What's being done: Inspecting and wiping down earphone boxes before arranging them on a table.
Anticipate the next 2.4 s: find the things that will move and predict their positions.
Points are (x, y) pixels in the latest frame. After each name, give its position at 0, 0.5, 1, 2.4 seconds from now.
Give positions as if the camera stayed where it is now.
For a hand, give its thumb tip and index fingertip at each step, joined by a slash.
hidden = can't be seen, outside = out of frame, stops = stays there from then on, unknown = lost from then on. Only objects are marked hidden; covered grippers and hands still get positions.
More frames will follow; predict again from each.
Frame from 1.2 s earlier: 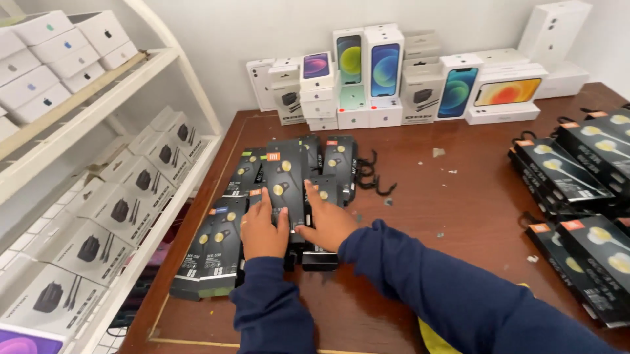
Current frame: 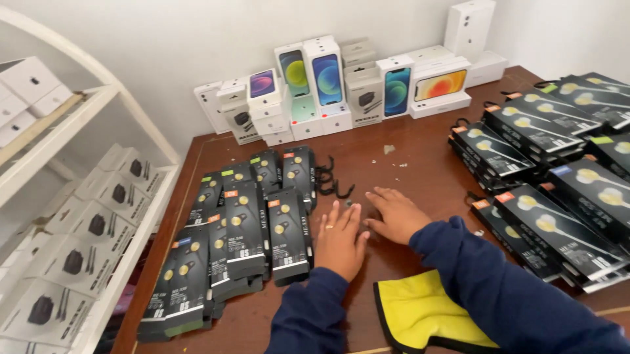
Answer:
left hand: (368, 235)/(360, 207) (386, 234)/(377, 212) (385, 234)/(376, 212) (622, 222)/(568, 195)
right hand: (367, 221)/(368, 194) (383, 223)/(384, 201) (383, 224)/(384, 203) (594, 186)/(614, 176)

